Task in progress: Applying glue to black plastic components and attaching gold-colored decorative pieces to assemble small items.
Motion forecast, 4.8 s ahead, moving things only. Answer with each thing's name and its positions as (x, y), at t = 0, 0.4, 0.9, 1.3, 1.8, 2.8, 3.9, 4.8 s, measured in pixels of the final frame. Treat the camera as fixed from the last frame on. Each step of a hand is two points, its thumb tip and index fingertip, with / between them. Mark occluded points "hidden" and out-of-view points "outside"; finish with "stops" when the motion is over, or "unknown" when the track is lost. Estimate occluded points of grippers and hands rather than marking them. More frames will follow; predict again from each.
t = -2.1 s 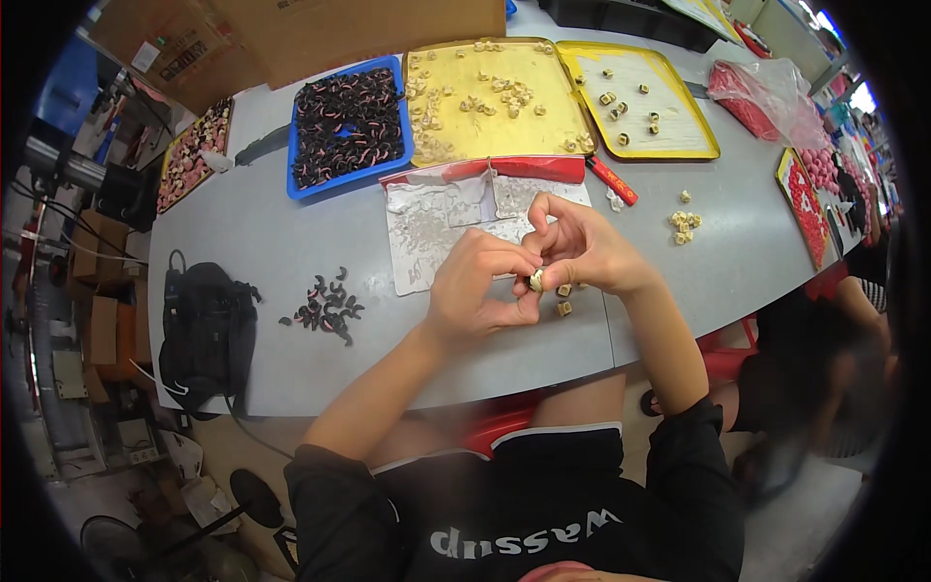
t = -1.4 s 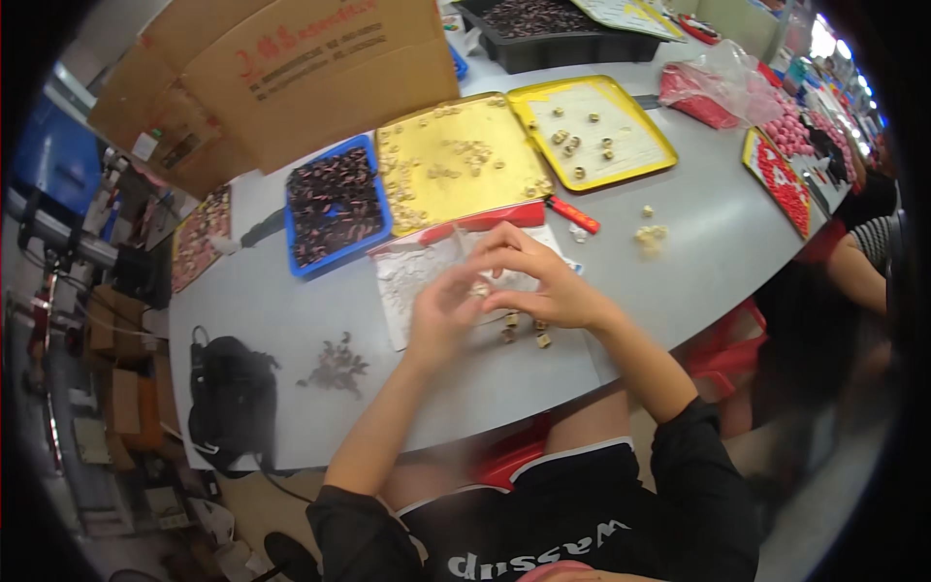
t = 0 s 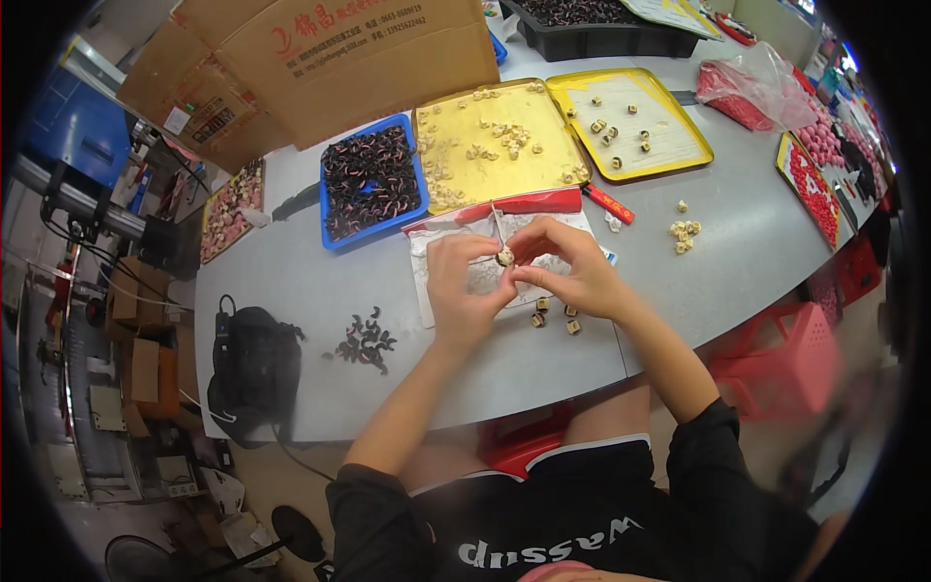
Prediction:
gold bead with black band: (505, 258) (513, 264) (512, 274) (545, 256) (544, 269) (541, 294) stops
left hand: (504, 271)/(495, 249) (513, 280)/(504, 261) (516, 289)/(505, 268) (496, 275)/(494, 254) unknown
right hand: (521, 277)/(515, 246) (522, 278)/(523, 254) (524, 287)/(525, 259) (552, 265)/(552, 250) (539, 286)/(539, 285) (537, 247)/(541, 244) (549, 236)/(553, 232) (546, 239)/(551, 234)

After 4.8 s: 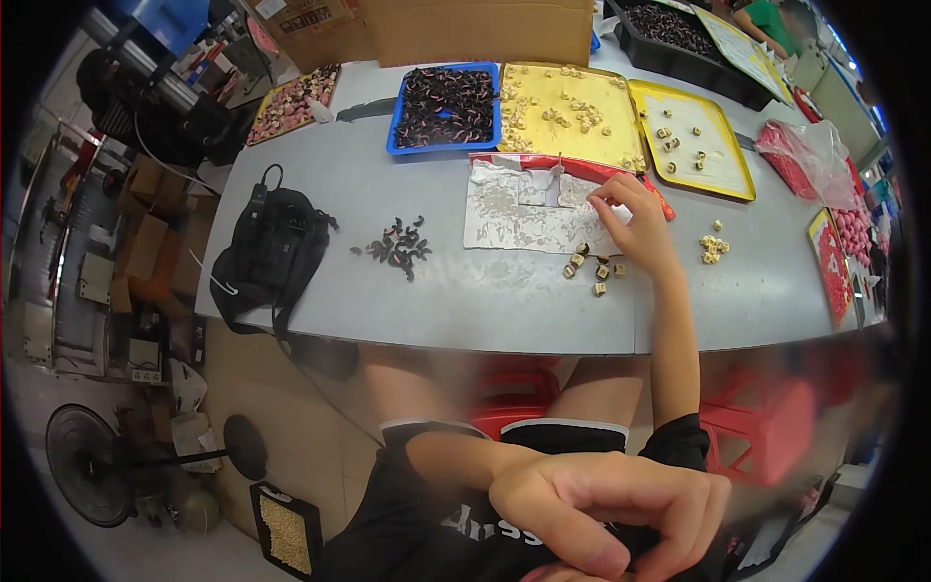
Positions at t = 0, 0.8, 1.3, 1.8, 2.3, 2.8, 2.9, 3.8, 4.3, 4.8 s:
white glue bottle with blue nozzle: hidden hidden hidden hidden hidden hidden (626, 203) (647, 234) (666, 194) (647, 141)
left hand: outside outside (679, 343)/(676, 338) (617, 313)/(660, 306) (367, 261)/(366, 236) (368, 255)/(365, 248) (369, 255)/(364, 247) (367, 250)/(365, 241) (392, 226)/(383, 210) (573, 215)/(572, 201)
right hand: (598, 204)/(604, 202) (597, 204)/(602, 204) (592, 203)/(596, 201) (590, 204)/(595, 201) (597, 205)/(603, 202) (609, 198)/(612, 197) (615, 192)/(619, 193) (634, 240)/(638, 210) (662, 196)/(656, 179) (662, 134)/(642, 133)

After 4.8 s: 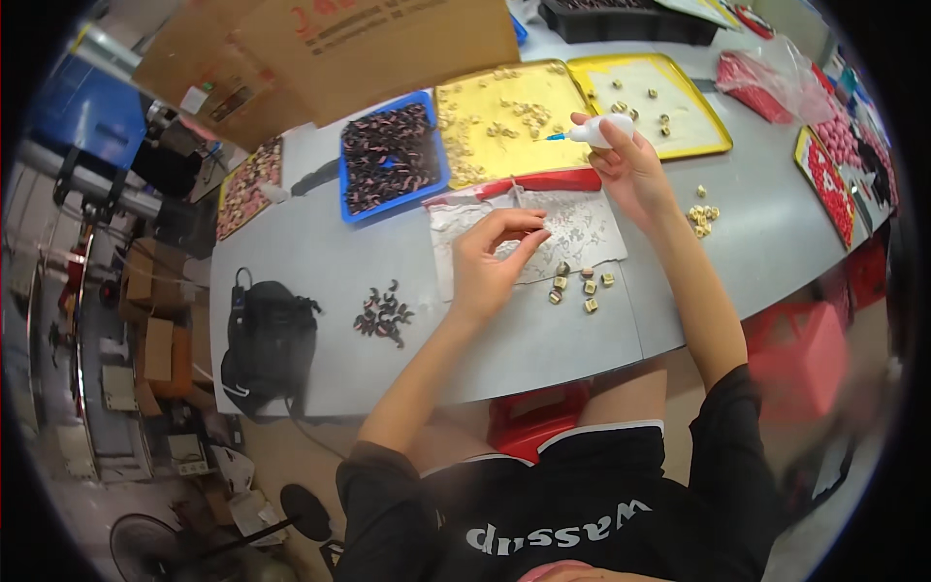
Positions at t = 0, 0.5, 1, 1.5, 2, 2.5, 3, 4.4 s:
white glue bottle with blue nozzle: (598, 132) (577, 171) (570, 181) (569, 180) (573, 177) (574, 174) (573, 177) (599, 226)
black curved plastic piece: (543, 224) (523, 240) (526, 242) (528, 243) (527, 243) (531, 244) hidden (509, 237)
left hand: (541, 238)/(535, 224) (531, 249)/(504, 221) stops
right hand: (612, 119)/(591, 123) (601, 143)/(572, 161) (584, 155)/(566, 175) (582, 156)/(562, 173) (589, 151)/(566, 170) (592, 150)/(569, 170) (586, 157)/(566, 172) (600, 241)/(607, 220)

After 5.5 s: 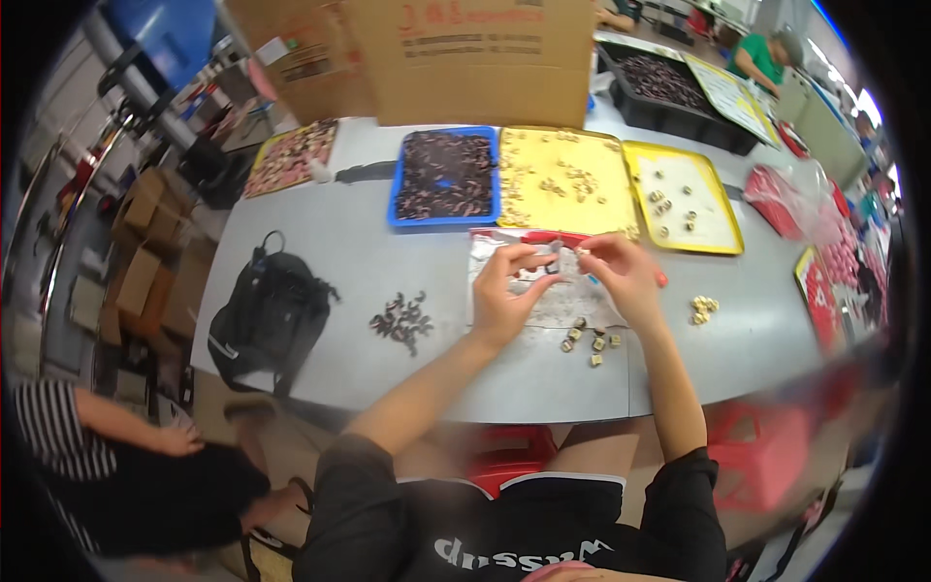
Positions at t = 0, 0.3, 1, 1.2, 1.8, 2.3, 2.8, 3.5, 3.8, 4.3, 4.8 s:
black curved plastic piece: (551, 268) (557, 275) (565, 292) (565, 293) (570, 306) (572, 318) (566, 311) (558, 312) (556, 311) hidden hidden
gold bead: (580, 253) (577, 272) (572, 292) (574, 292) (579, 304) (580, 317) (573, 310) (565, 311) stops
left hand: (557, 278)/(531, 253) (562, 287)/(535, 259) (564, 300)/(548, 271) (568, 301)/(556, 273) (575, 310)/(574, 287) (574, 326)/(577, 306) (569, 320)/(571, 303) (561, 318)/(564, 299) (561, 319)/(563, 303) (559, 314)/(555, 302) (557, 317)/(554, 304)
right hand: (585, 259)/(584, 247) (581, 276)/(579, 263) (577, 290)/(577, 284) (582, 292)/(583, 280) (585, 306)/(577, 272) (585, 319)/(587, 283) (578, 315)/(583, 281) (571, 314)/(576, 285) (568, 316)/(574, 286) (563, 312)/(572, 288) (562, 317)/(568, 294)

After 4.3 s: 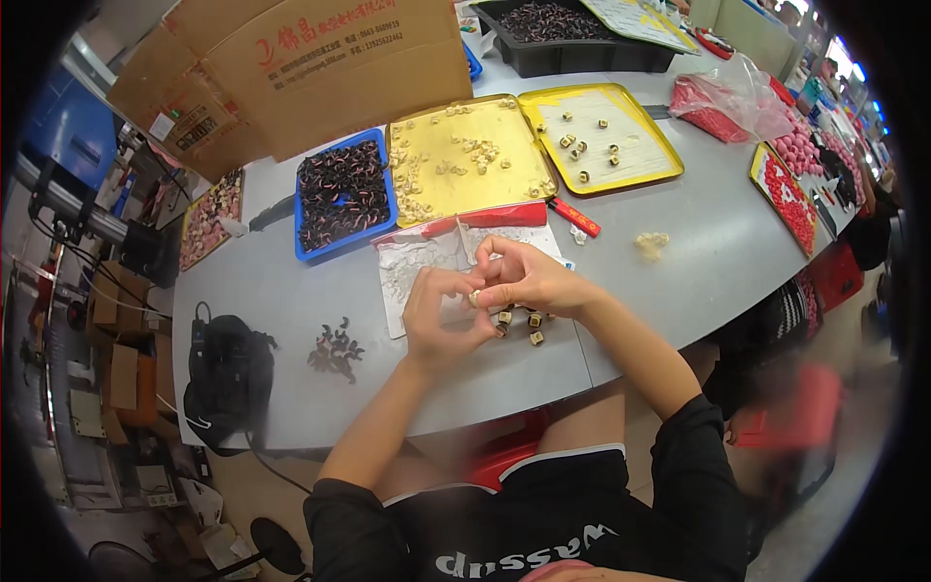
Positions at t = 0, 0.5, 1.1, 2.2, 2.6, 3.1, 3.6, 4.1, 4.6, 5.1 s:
gold bead: (474, 297) (473, 300) (474, 300) (477, 297) (477, 295) (478, 277) (477, 289) stops
left hand: (480, 301)/(466, 292) (478, 306)/(466, 294) (480, 307)/(468, 296) (478, 305)/(471, 293) (477, 302)/(473, 289) (481, 286)/(470, 266) (481, 292)/(468, 282) (484, 291)/(473, 277) (488, 292)/(480, 279) (492, 291)/(484, 278)
right hand: (479, 300)/(485, 271) (478, 307)/(481, 278) (479, 309)/(479, 282) (480, 310)/(484, 279) (480, 306)/(485, 276) (483, 277)/(497, 254) (482, 290)/(492, 268) stops

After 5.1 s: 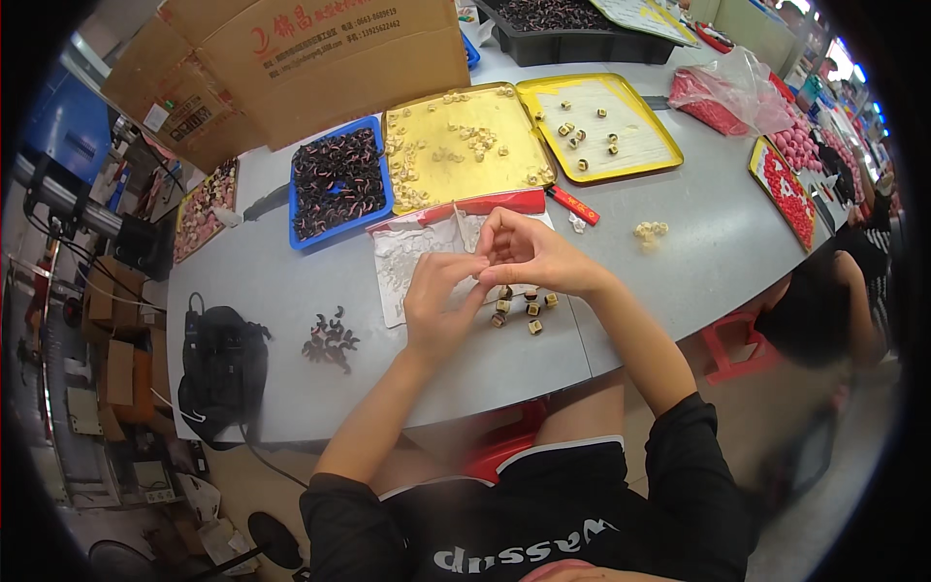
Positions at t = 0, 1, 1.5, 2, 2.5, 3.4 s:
white glue bottle with blue nozzle: (554, 252) (554, 252) (536, 251) (526, 213) (527, 184) (530, 189)
gold bead: (477, 275) (497, 283) hidden hidden hidden hidden
left hand: (488, 279)/(480, 266) (493, 292)/(489, 272) (491, 293)/(487, 278) (311, 325)/(299, 319) (323, 286)/(321, 278) (473, 286)/(474, 269)
right hand: (483, 282)/(486, 251) (512, 228)/(518, 208) (542, 267)/(551, 236) (522, 228)/(529, 205) (519, 193)/(522, 180) (555, 161)/(528, 180)

